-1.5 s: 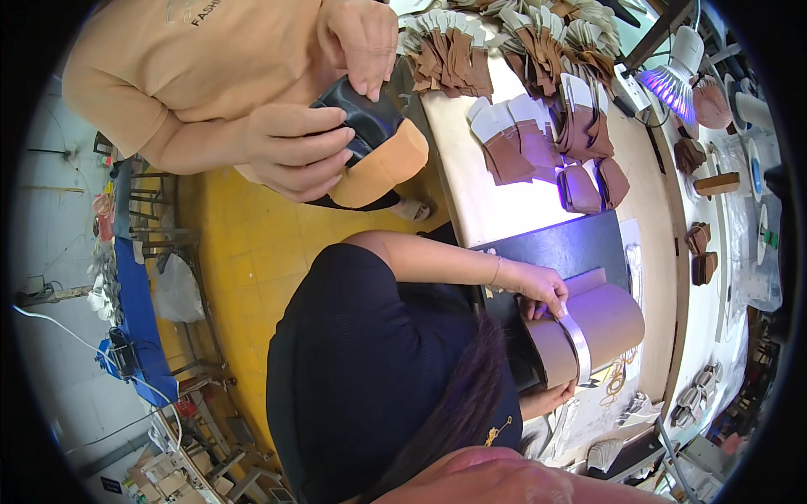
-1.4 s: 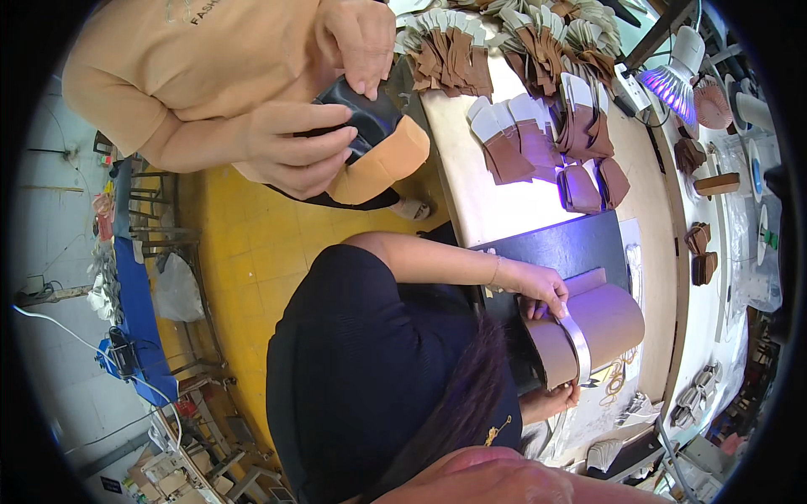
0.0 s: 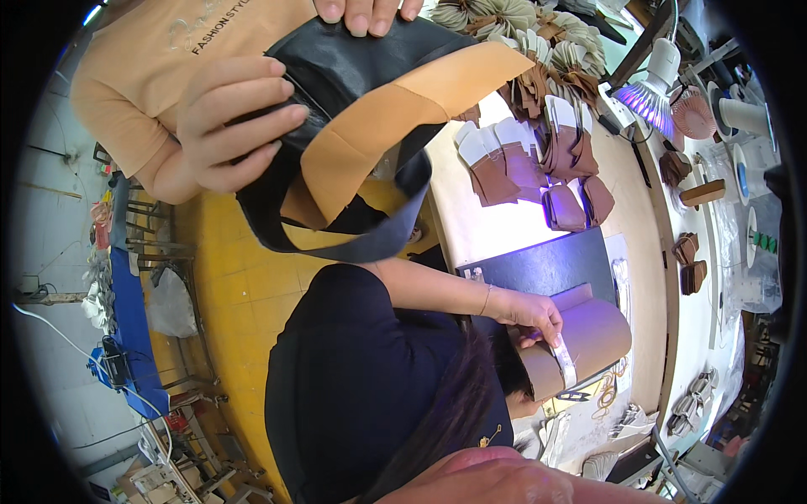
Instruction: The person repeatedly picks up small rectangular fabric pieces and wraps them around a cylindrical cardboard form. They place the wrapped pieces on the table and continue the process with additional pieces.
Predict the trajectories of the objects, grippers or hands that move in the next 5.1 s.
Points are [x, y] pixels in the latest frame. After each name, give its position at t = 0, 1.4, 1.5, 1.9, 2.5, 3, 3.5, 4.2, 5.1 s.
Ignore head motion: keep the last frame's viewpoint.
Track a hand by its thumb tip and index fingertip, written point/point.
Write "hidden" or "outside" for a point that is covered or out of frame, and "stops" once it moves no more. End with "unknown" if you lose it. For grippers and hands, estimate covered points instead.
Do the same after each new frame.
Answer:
white-backed brown strip: [564, 359] [560, 353] [558, 352] [556, 351] [570, 367] [607, 289] hidden hidden hidden
left hand: [556, 345]/[547, 344] [552, 334]/[542, 335] [551, 333]/[541, 334] [548, 332]/[540, 334] [571, 357]/[561, 354] [610, 255]/[604, 248] [586, 218]/[584, 216] [498, 104]/[492, 101] [467, 16]/[465, 17]
right hand: [536, 371]/[575, 380] [525, 383]/[570, 383] [526, 376]/[567, 382] [521, 384]/[569, 384] [517, 400]/[560, 399] [534, 428]/[562, 427] [540, 438]/[549, 435] [543, 432]/[546, 434] [550, 439]/[557, 435]

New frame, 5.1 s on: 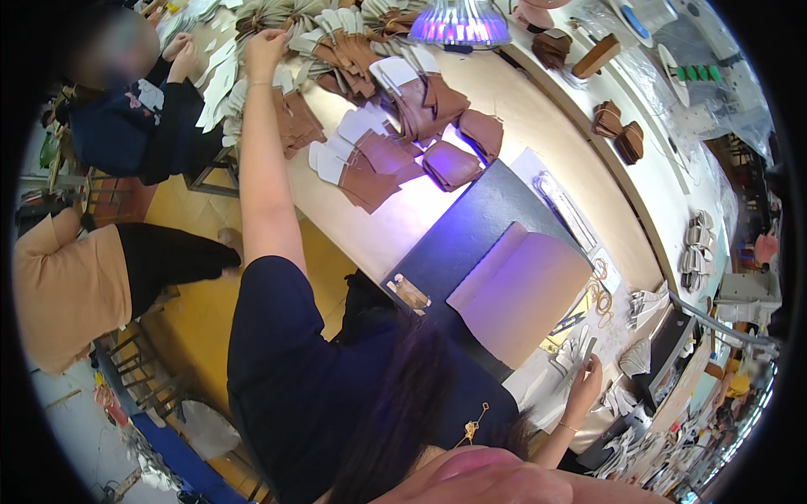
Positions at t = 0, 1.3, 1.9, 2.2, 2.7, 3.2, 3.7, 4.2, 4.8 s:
white reinforcement strip: [588, 357] [577, 368] [602, 362] [582, 337] [516, 323] [516, 319] [516, 323] [513, 321] [510, 320]
brown strip with white tip: hidden [211, 61] [543, 335] [517, 312] [504, 333] [505, 324] [507, 328] [509, 328] [516, 313]
left hand: [285, 38]/[285, 39] [203, 69]/[213, 67] [543, 306]/[547, 290] [498, 288]/[504, 281] [502, 269]/[496, 299] [508, 277]/[494, 303] [504, 302]/[498, 308] [502, 299]/[494, 306] [490, 292]/[485, 293]
right hand: [586, 366]/[590, 360] [576, 376]/[579, 372] [604, 363]/[602, 356] [586, 351]/[583, 343] [526, 329]/[526, 332] [526, 322]/[526, 328] [523, 328]/[525, 331] [524, 328]/[529, 336] [534, 340]/[535, 343]

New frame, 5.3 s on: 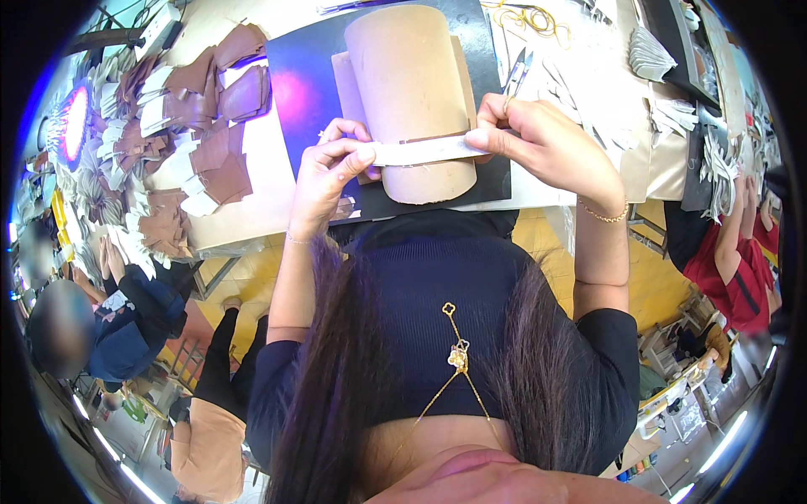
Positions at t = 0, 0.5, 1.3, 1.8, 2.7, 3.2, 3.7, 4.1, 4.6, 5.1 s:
white reinforcement strip: [424, 151] [420, 154] [417, 148] [415, 145] [411, 144] [401, 107] outside hidden hidden hidden
brown strip with white tip: [425, 139] [421, 164] [417, 158] [414, 155] [414, 153] [401, 116] [374, 3] hidden hidden hidden
white reinforcement strip: hidden hidden hidden hidden hidden hidden hidden [580, 86] [605, 96] [614, 103]
left hand: [369, 154]/[377, 155] [365, 153]/[372, 158] [358, 152]/[365, 157] [358, 153]/[361, 158] [355, 153]/[359, 160] [325, 106]/[333, 107] [318, 2]/[300, 11] [263, 91]/[261, 89] [125, 114]/[126, 119] [137, 119]/[135, 117]
right hand: [471, 139]/[494, 142] [467, 133]/[470, 136] [469, 130]/[459, 122] [486, 125]/[482, 119] [420, 177]/[464, 103] [506, 150]/[548, 86] [570, 98]/[576, 90] [579, 93]/[587, 97] [607, 93]/[612, 97] [613, 98]/[614, 101]

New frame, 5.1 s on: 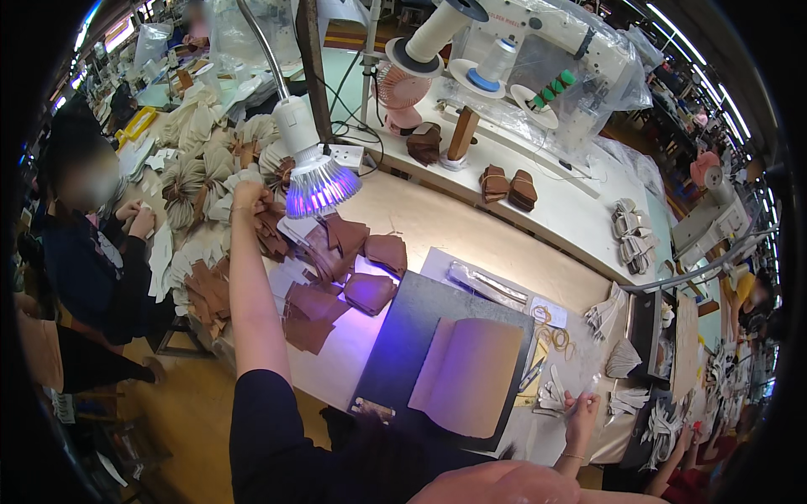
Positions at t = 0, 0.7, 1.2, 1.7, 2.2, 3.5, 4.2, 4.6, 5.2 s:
white reinforcement strip: [584, 396] [587, 397] [580, 404] [578, 404] [573, 410] [475, 389] stops
brown strip with white tip: hidden [248, 176] [258, 174] [268, 173] [241, 189] [467, 396] stops
left hand: [264, 191]/[263, 187] [249, 187]/[240, 162] [259, 171]/[262, 172] [263, 162]/[266, 158] [234, 199]/[225, 184] [441, 360]/[451, 384] [453, 381]/[456, 385] stops
right hand: [585, 393]/[584, 394] [597, 391]/[593, 391] [594, 396]/[591, 395] [594, 395]/[590, 396] [605, 404]/[599, 398] [483, 388]/[489, 389] [483, 385]/[489, 388] [486, 390]/[492, 391] [490, 392]/[499, 390]

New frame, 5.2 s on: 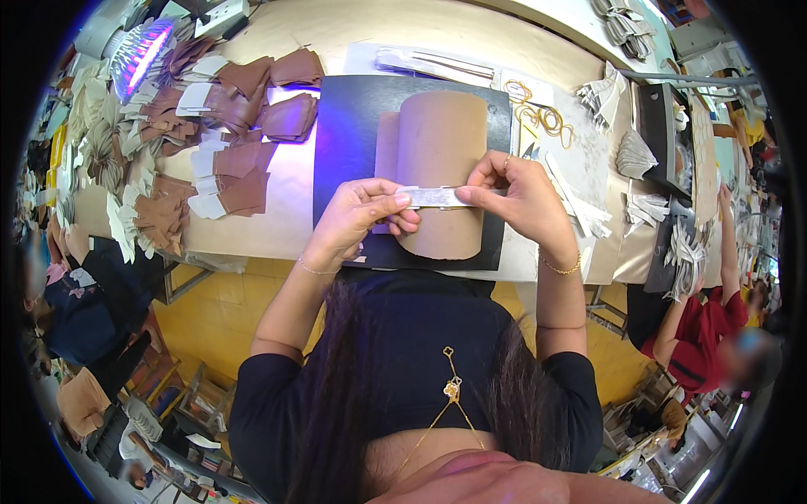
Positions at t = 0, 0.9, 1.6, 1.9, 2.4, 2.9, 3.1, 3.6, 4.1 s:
white reinforcement strip: [443, 198] [436, 197] [432, 196] [424, 191] [422, 170] [460, 174] [467, 178] [431, 187] [439, 184]
brown strip with white tip: [441, 208] [430, 206] [428, 186] [416, 182] [421, 180] [462, 183] [469, 185] [430, 196] [438, 193]
left hand: [406, 194]/[412, 197] [378, 199]/[380, 202] [381, 197]/[381, 199] [372, 194]/[373, 193] [363, 181]/[366, 179] [376, 181]/[378, 182] [376, 182]/[377, 183] [381, 188]/[383, 190] [385, 186]/[386, 189]
right hand: [462, 195]/[477, 191] [493, 184]/[493, 196] [481, 186]/[476, 194] [472, 186]/[474, 185] [495, 173]/[501, 162] [395, 259]/[405, 185] [404, 264]/[427, 184] [432, 240]/[481, 178] [445, 224]/[473, 184]

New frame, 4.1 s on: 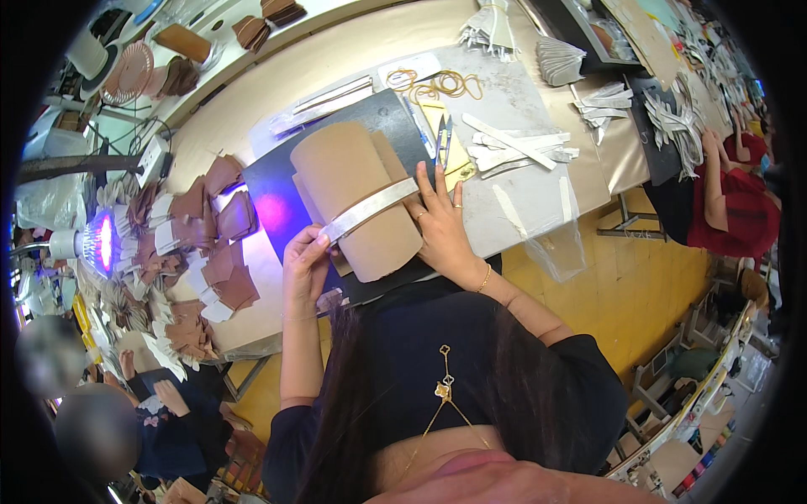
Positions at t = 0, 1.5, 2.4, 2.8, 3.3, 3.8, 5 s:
white reinforcement strip: hidden [530, 117] [522, 109] [476, 101] [449, 136] [341, 229] [360, 217]
brown strip with white tip: hidden hidden [120, 254] [186, 264] [353, 211] [360, 235] [365, 228]
left hand: [322, 236]/[326, 237] [137, 239]/[139, 242] [111, 262]/[110, 262] [182, 271]/[165, 257] [302, 232]/[318, 217] [312, 235]/[325, 220] [326, 236]/[332, 228]
right hand: [402, 236]/[405, 187] [522, 115]/[525, 117] [523, 119]/[520, 110] [485, 112]/[476, 108] [460, 144]/[453, 141] [341, 223]/[357, 217] [367, 213]/[378, 200]

